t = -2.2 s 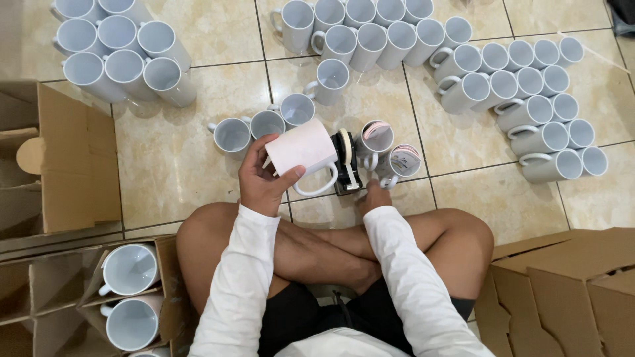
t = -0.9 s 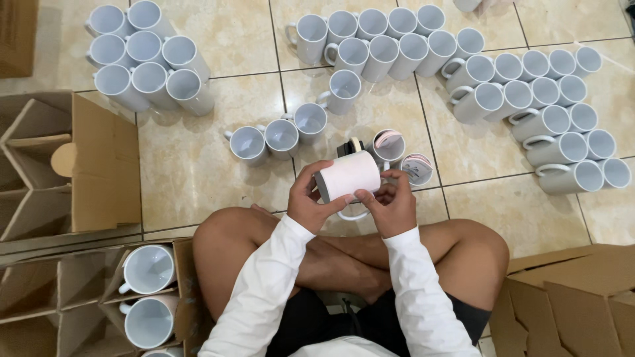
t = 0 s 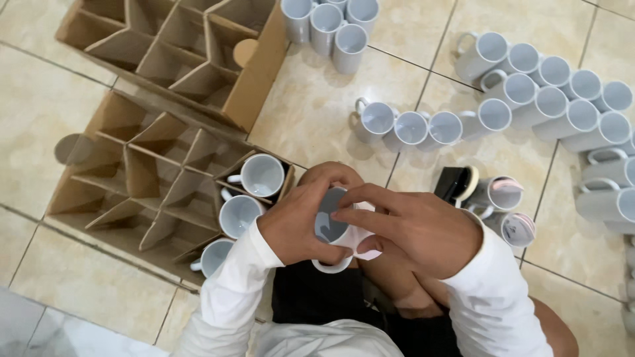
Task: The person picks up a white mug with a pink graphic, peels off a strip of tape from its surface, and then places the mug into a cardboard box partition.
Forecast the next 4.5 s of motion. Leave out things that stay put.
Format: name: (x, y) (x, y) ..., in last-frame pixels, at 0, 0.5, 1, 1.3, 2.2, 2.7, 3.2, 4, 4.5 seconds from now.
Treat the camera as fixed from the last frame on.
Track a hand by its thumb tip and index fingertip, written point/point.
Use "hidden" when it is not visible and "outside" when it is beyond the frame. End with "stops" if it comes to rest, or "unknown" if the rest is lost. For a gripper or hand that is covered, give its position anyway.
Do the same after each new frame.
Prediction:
white mug with pink paper wrap: (342, 220) (232, 186) (199, 175) (188, 169) (171, 133) (187, 140) (192, 153) (216, 152) (213, 153)
left hand: (343, 252)/(356, 193) (248, 203)/(213, 148) (212, 195)/(164, 152) (213, 174)/(162, 173) (150, 168)/(125, 165) (196, 171)/(193, 170) (190, 176)/(182, 177) (209, 152)/(204, 133) (230, 157)/(229, 158)
right hand: (361, 242)/(342, 217) (262, 203)/(245, 207) (223, 205)/(227, 206) (189, 188)/(197, 172) (197, 138)/(211, 139) (209, 138)/(214, 139) (205, 167)/(210, 170) (349, 184)/(340, 178) (382, 190)/(378, 186)

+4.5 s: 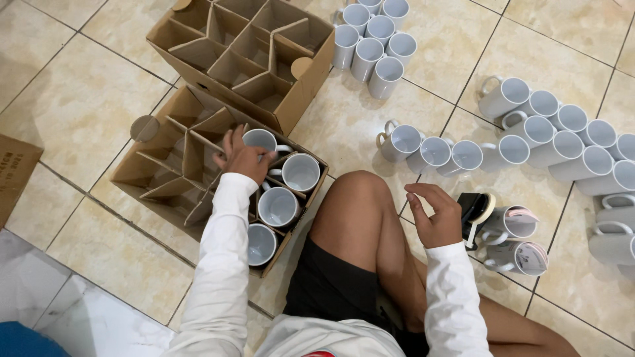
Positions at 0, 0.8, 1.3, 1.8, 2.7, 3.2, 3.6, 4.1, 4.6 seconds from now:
white ceramic mug: (431, 155) (431, 155) (438, 153) (430, 158) (479, 242) (476, 228) (476, 219) (494, 219) (489, 224)
pink transfer paper: hidden hidden hidden hidden hidden (519, 220) (554, 213) (501, 219) (495, 226)
left hand: (273, 152)/(270, 154) (335, 162)/(334, 158) (446, 179)/(450, 167) (428, 175)/(431, 173) (500, 229)/(498, 204) (480, 226)/(483, 191) (482, 198)/(474, 181) (486, 210)/(493, 183) (492, 222)/(501, 185)
right hand: (409, 194)/(406, 190) (426, 210)/(423, 205) (486, 219)/(483, 214) (459, 186)/(460, 176) (506, 239)/(466, 245) (527, 225)/(538, 224) (552, 220)/(559, 229) (507, 228)/(524, 216) (486, 243)/(503, 227)

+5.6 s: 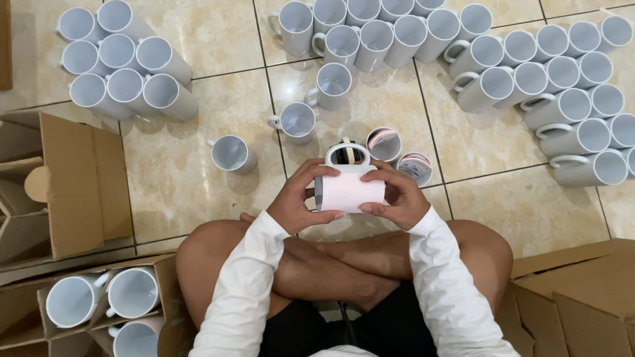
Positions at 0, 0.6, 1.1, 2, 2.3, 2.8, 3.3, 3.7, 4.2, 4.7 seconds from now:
white ceramic mug: (350, 188) (349, 189) (321, 167) (312, 164) (322, 173) (347, 189) (348, 192) (323, 168) (319, 168) (317, 163)
pink transfer paper: (353, 192) (353, 193) (321, 169) (313, 165) (327, 176) (356, 196) (353, 199) (328, 170) (324, 169) (319, 163)
left hand: (343, 218)/(338, 175) (341, 218)/(338, 175) (318, 199)/(299, 156) (310, 195)/(287, 153) (322, 198)/(309, 161) (346, 212)/(353, 185) (345, 217)/(352, 189) (326, 195)/(311, 155) (322, 192)/(304, 154) (318, 187)/(296, 149)
right hand: (361, 211)/(363, 182) (362, 211)/(363, 181) (362, 190)/(365, 181) (368, 215)/(379, 199) (375, 200)/(374, 192) (360, 183)/(361, 179) (358, 179)/(361, 166) (371, 186)/(373, 182) (361, 201)/(364, 198) (367, 206)/(379, 202)

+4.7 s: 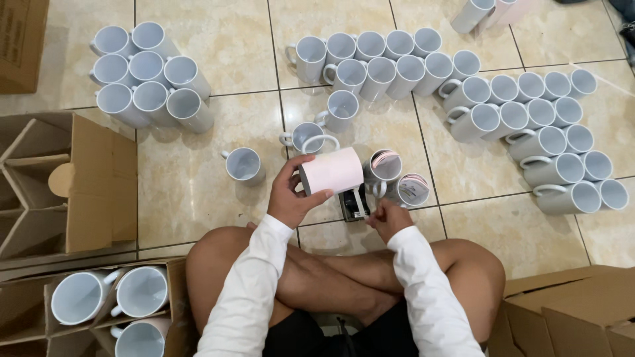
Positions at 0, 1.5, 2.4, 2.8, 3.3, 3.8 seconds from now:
white ceramic mug: (331, 173) (359, 179) (339, 188) (344, 192) (348, 194) (351, 197)
pink transfer paper: (333, 173) (360, 179) hidden hidden hidden hidden
pink transfer paper: hidden hidden (419, 185) (381, 179) (348, 192) (352, 196)
left hand: (332, 194)/(313, 159) (358, 197)/(332, 179) (338, 197)/(334, 182) (337, 185)/(337, 186) (342, 191)/(343, 181) (346, 199)/(342, 184)
right hand: (369, 221)/(380, 217) (362, 202)/(367, 196) (426, 184)/(430, 180) (384, 191)/(388, 193) (359, 198)/(361, 180) (364, 214)/(367, 189)

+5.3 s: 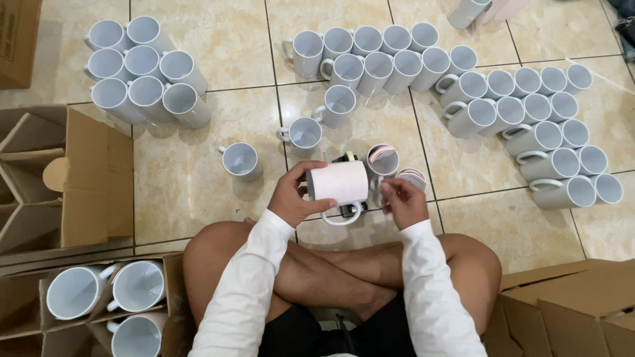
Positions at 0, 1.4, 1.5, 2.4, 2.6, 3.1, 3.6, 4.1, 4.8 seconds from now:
white ceramic mug: (337, 183) (348, 191) (348, 193) (350, 198) (346, 190) (332, 179) (327, 172) (332, 173) (340, 178)
pink transfer paper: (340, 183) (354, 195) (355, 198) (358, 203) (354, 193) (336, 181) (329, 172) (334, 173) (344, 178)
left hand: (336, 207)/(324, 168) (347, 216)/(347, 181) (348, 218)/(348, 185) (348, 221)/(353, 191) (346, 213)/(342, 177) (334, 202)/(320, 165) (330, 195)/(311, 160) (336, 196)/(317, 162) (344, 199)/(328, 165)
right hand: (384, 185)/(383, 181) (372, 185)/(371, 185) (367, 186)/(366, 186) (362, 195)/(371, 169) (367, 210)/(383, 165) (357, 203)/(359, 201) (363, 220)/(378, 209) (370, 202)/(373, 195) (351, 195)/(380, 191)

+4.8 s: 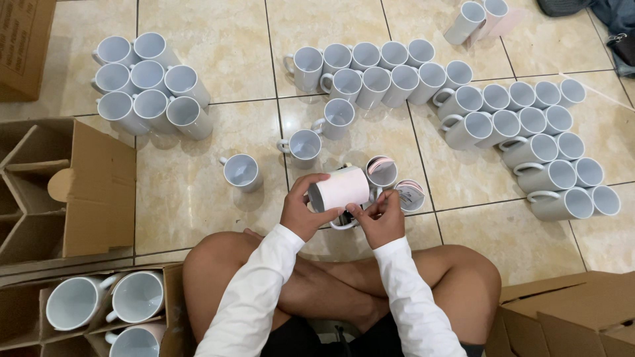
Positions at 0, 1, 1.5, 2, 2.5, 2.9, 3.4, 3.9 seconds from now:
white ceramic mug: (339, 190) (344, 195) (342, 186) (324, 183) (208, 230) (20, 346) outside outside
pink transfer paper: (343, 190) (348, 195) (355, 184) (338, 186) (236, 232) hidden hidden hidden
left hand: (344, 211)/(328, 178) (346, 217)/(332, 181) (351, 222)/(306, 171) (329, 205)/(297, 172) (226, 258)/(171, 217) (89, 347)/outside outside outside
right hand: (351, 207)/(379, 203) (352, 219)/(377, 194) (358, 207)/(372, 195) (334, 214)/(348, 199) (250, 230)/(248, 213) (30, 356)/(17, 356) outside outside

